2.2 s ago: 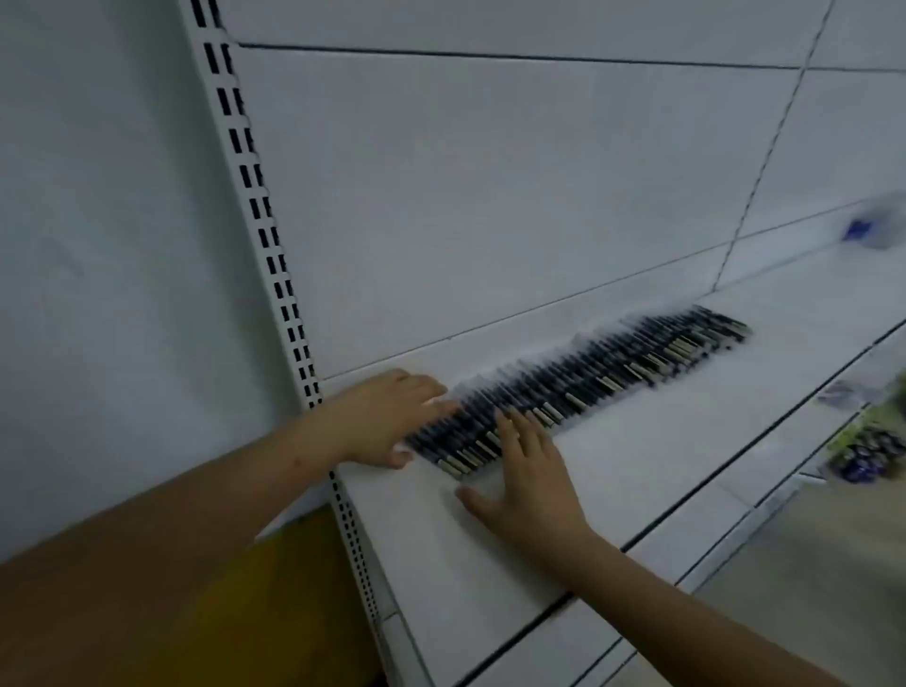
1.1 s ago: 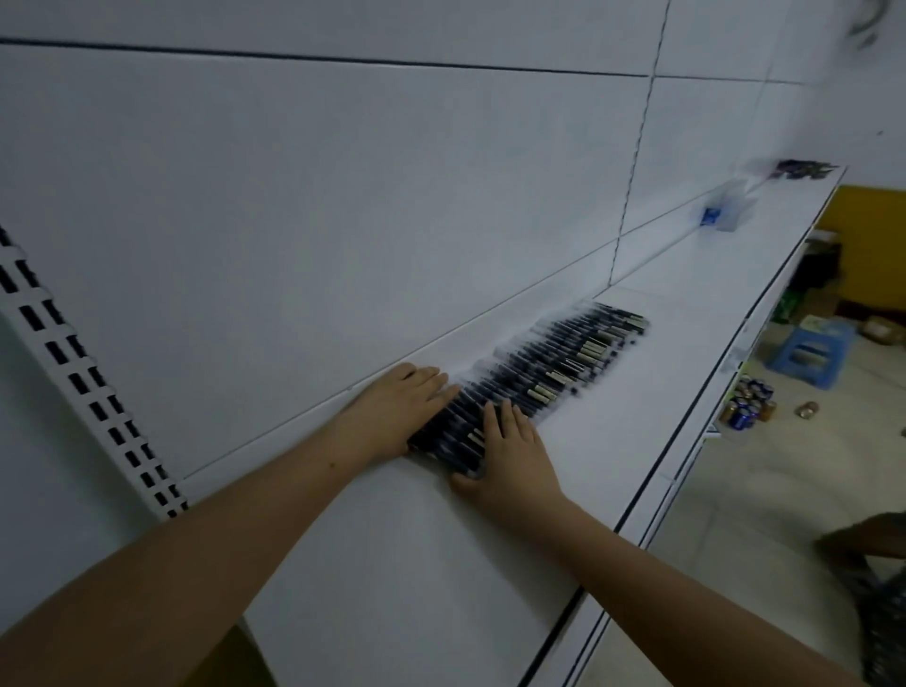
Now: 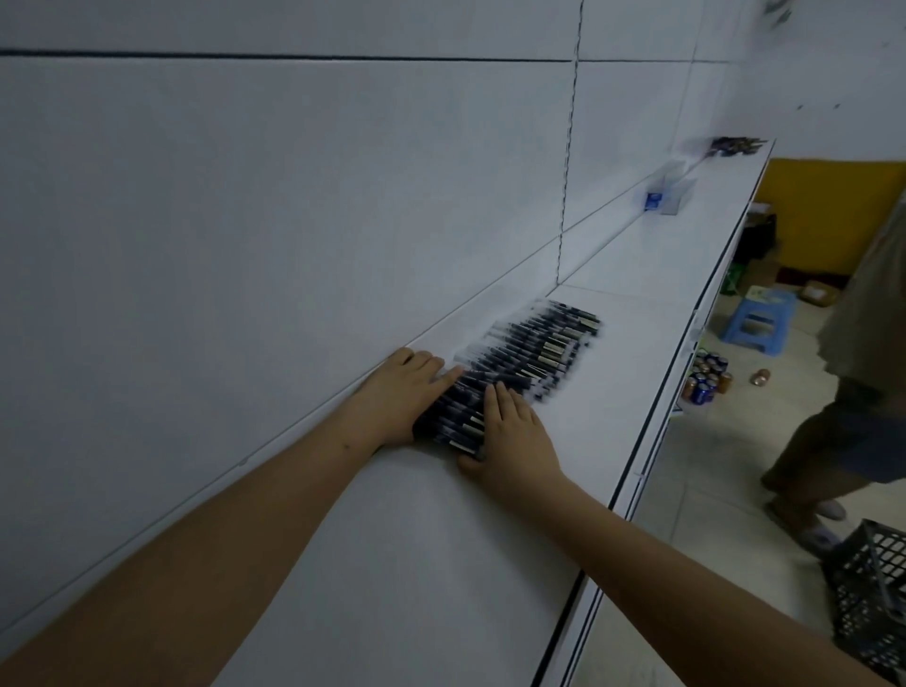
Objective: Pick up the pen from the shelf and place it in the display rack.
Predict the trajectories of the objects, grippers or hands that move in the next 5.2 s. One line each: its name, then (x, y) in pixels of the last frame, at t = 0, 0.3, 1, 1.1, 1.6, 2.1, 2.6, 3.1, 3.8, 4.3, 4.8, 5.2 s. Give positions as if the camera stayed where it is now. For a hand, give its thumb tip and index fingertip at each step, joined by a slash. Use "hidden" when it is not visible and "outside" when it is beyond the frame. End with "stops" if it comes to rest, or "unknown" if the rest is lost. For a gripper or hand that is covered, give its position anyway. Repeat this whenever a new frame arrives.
row of black pens: (515, 368) (524, 363) (510, 372) (508, 376) (487, 385) (487, 385) (487, 385) (487, 385) (505, 373) (495, 382) (483, 389) (479, 393)
left hand: (422, 428)/(461, 359) (432, 419)/(472, 350) (417, 454)/(442, 378) (419, 461)/(440, 381) (560, 449)/(544, 398) (691, 372)/(660, 338) (639, 316)/(603, 294) (610, 300)/(559, 289) (617, 296)/(572, 294) (584, 314)/(560, 311) (576, 325)/(541, 328) (568, 335)/(532, 329)
right hand: (454, 445)/(491, 375) (468, 433)/(503, 365) (457, 450)/(496, 380) (472, 437)/(505, 378) (576, 343)/(591, 306) (673, 273)/(668, 235) (628, 255)/(614, 227) (573, 285)/(545, 265) (563, 303)/(549, 300) (558, 314)/(537, 308) (544, 330)/(522, 324) (529, 337)/(508, 331)

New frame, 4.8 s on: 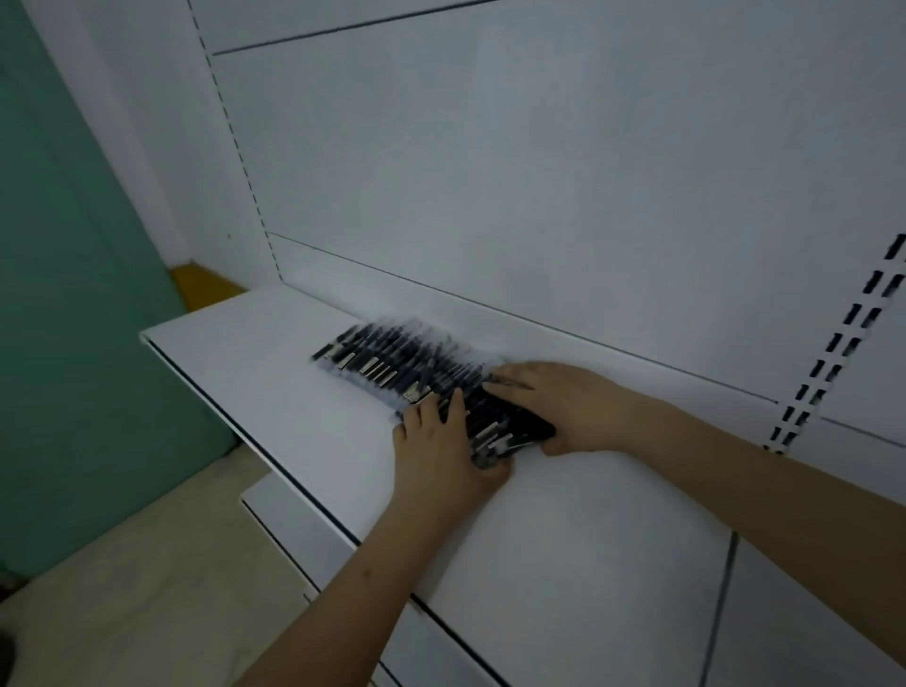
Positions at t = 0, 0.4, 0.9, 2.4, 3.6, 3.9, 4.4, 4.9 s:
row of black pens: (432, 382) (418, 374) (400, 365) (403, 379) stops
bunch of black pens with clear caps: hidden hidden hidden hidden (347, 333) (342, 320) (322, 312) (336, 311)
left hand: (512, 456)/(455, 382) (486, 441)/(434, 362) (453, 419)/(412, 352) (359, 367)/(338, 331) (353, 361)/(331, 312) (331, 339)/(321, 327) (317, 341)/(304, 335) (339, 340)/(337, 337)
right hand: (540, 441)/(487, 379) (517, 420)/(460, 360) (467, 398)/(434, 345) (411, 357)/(403, 315) (352, 331)/(371, 308) (356, 335)/(369, 305) (352, 334)/(373, 306) (367, 293)/(392, 261)

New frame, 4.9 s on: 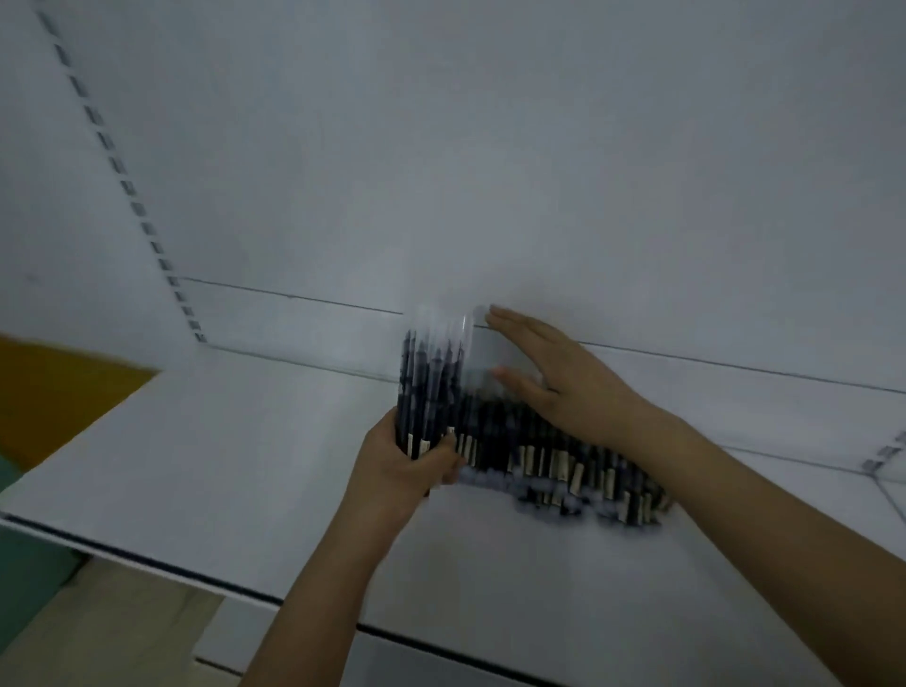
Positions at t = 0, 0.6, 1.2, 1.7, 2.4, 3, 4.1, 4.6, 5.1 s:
bunch of black pens with clear caps: (429, 397) (889, 503) outside outside outside outside outside outside outside
left hand: (449, 436)/(447, 433) outside outside outside outside outside outside outside outside
right hand: (495, 368)/(489, 311) outside unknown

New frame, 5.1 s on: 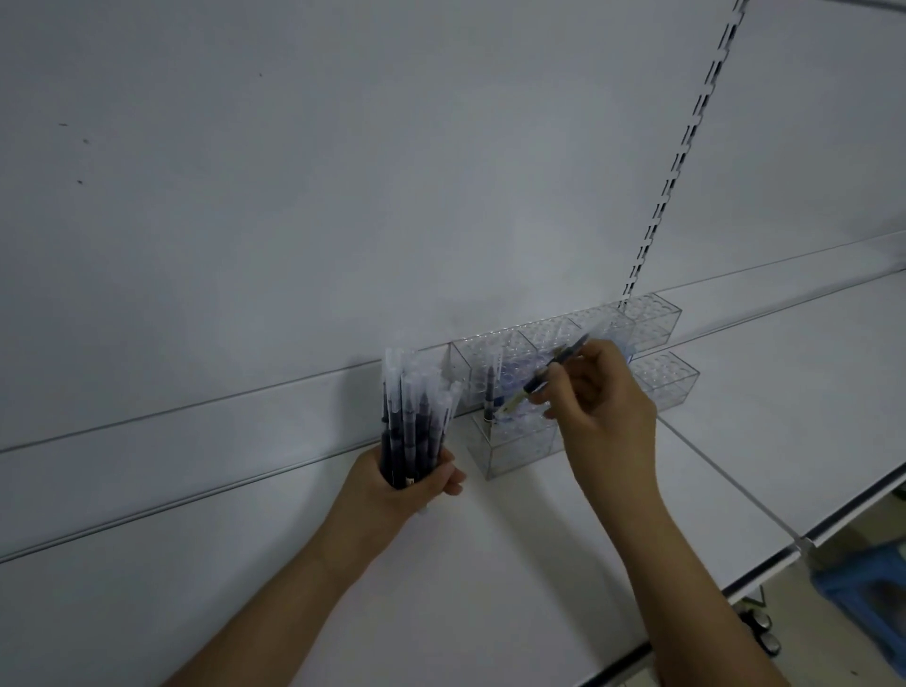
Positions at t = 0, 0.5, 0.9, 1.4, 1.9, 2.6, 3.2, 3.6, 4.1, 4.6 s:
black pen with clear cap: (546, 373) (502, 397) (496, 405) (496, 406) (495, 400) (495, 400) hidden hidden hidden hidden
black pen with clear cap: hidden hidden hidden hidden (457, 452) (520, 398) (505, 412) (501, 415) (505, 408) (505, 408)
black pen with clear cap: hidden hidden hidden hidden hidden hidden hidden hidden (456, 450) (574, 355)
right hand: (554, 368)/(558, 367) (500, 397)/(511, 399) (494, 410)/(502, 411) (495, 408)/(500, 409) (456, 450)/(474, 462) (522, 380)/(527, 397) (502, 405)/(514, 416) (493, 414)/(507, 418) (462, 447)/(466, 451) (603, 335)/(595, 343)

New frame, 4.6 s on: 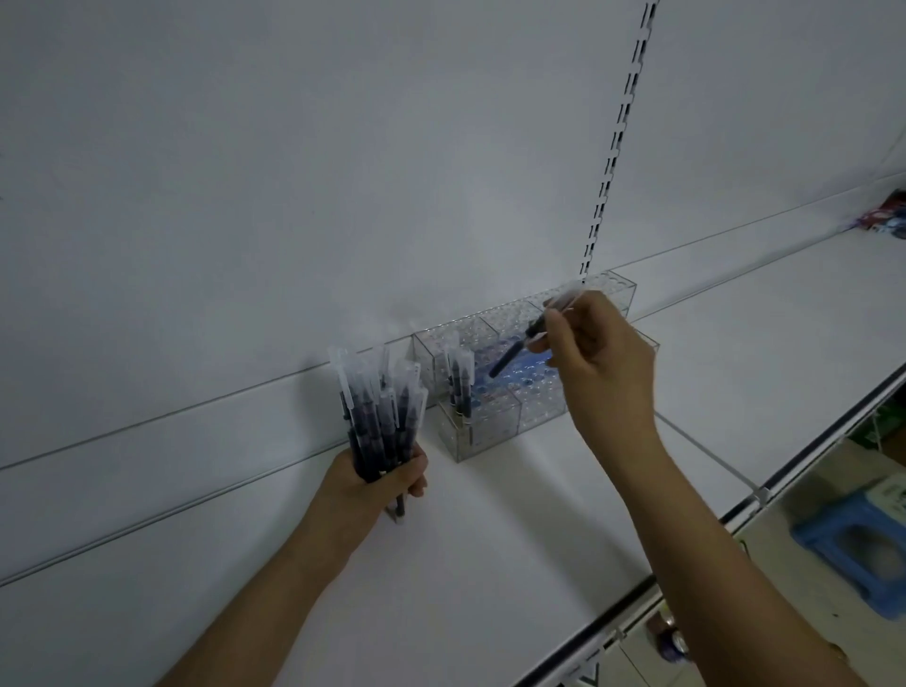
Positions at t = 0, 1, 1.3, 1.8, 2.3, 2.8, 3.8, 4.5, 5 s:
black pen with clear cap: (529, 334) (472, 391) hidden hidden hidden hidden hidden hidden hidden
black pen with clear cap: hidden hidden (432, 428) (533, 390) (501, 357) (479, 376) hidden hidden hidden
black pen with clear cap: hidden hidden hidden hidden hidden hidden (465, 413) (499, 390) (486, 401)
left hand: (419, 461)/(420, 463) (428, 460)/(420, 464) (428, 462)/(431, 461) (427, 459)/(434, 464) (418, 451)/(421, 462) (431, 451)/(419, 452) (437, 463)/(426, 461) (419, 458)/(422, 458) (418, 457)/(421, 456)
right hand: (555, 313)/(549, 321) (486, 373)/(492, 381) (438, 436)/(451, 439) (560, 358)/(549, 380) (520, 331)/(515, 348) (473, 346)/(491, 362) (475, 395)/(482, 409) (498, 363)/(506, 382) (507, 362)/(518, 389)

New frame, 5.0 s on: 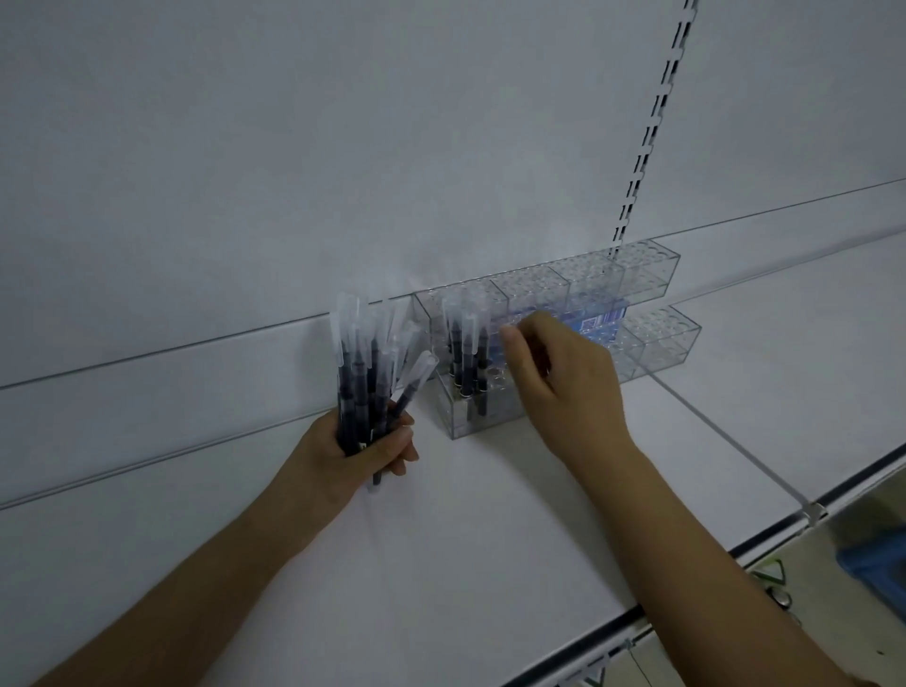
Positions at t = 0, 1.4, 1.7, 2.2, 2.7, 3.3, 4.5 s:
bunch of black pens with clear caps: (368, 392) (382, 399) stops
black pen with clear cap: hidden (497, 327) (487, 353) hidden hidden hidden hidden
black pen with clear cap: hidden hidden hidden (424, 399) (584, 304) (494, 354) (497, 343)
left hand: (403, 429)/(407, 427) (417, 437)/(414, 443) (415, 439)/(416, 446) (417, 441)/(426, 443) (424, 444)/(423, 447) (416, 441)/(424, 444) (419, 441)/(417, 442)
right hand: (508, 327)/(521, 360) (503, 290)/(509, 306) (491, 324)/(509, 345) (428, 383)/(468, 400) (631, 274)/(614, 280) (495, 307)/(511, 334) (595, 285)/(579, 303)

